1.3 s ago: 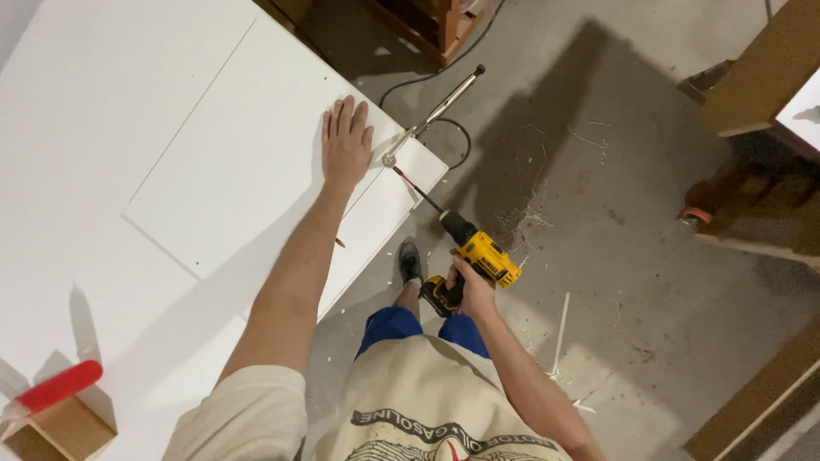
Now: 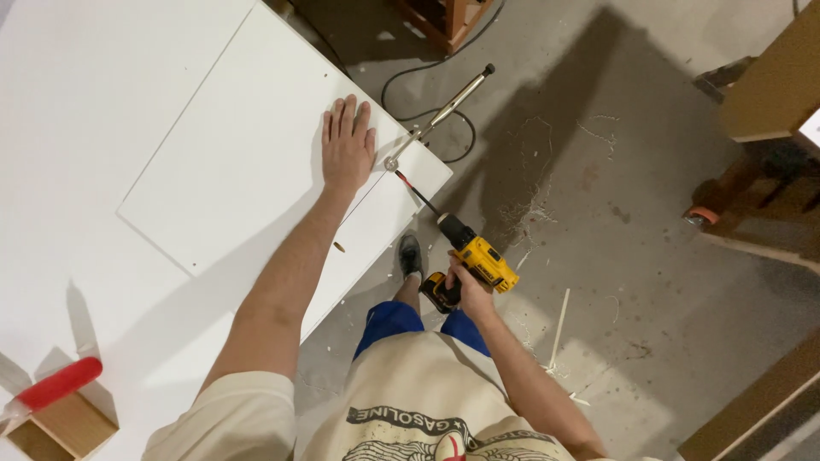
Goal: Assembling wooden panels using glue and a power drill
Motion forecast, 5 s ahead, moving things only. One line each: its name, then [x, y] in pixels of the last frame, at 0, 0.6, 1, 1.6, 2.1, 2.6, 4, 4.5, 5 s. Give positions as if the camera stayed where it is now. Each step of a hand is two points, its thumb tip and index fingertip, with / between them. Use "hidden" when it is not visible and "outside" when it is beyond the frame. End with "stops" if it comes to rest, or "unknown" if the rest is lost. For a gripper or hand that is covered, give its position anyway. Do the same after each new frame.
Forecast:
yellow and black cordless drill: [475, 256] [475, 257] [474, 258] [480, 290] [289, 225] [228, 189] [224, 178] stops
metal locking C-clamp: [436, 119] [436, 119] [436, 119] [436, 119] [436, 119] [448, 115] [489, 98] [392, 186] [253, 359]
left hand: [375, 128]/[368, 103] [375, 128]/[367, 104] [375, 128]/[368, 104] [374, 124]/[370, 104] [253, 201]/[283, 198] [188, 168]/[218, 170] [486, 90]/[505, 96] [364, 219]/[375, 210] [236, 364]/[248, 381]
right hand: [449, 259]/[446, 281] [450, 259]/[442, 263] [450, 256]/[444, 272] [458, 291]/[462, 308] [326, 263]/[299, 210] [458, 76]/[449, 73] [508, 75]/[500, 85] [425, 152]/[413, 147] [282, 391]/[275, 364]

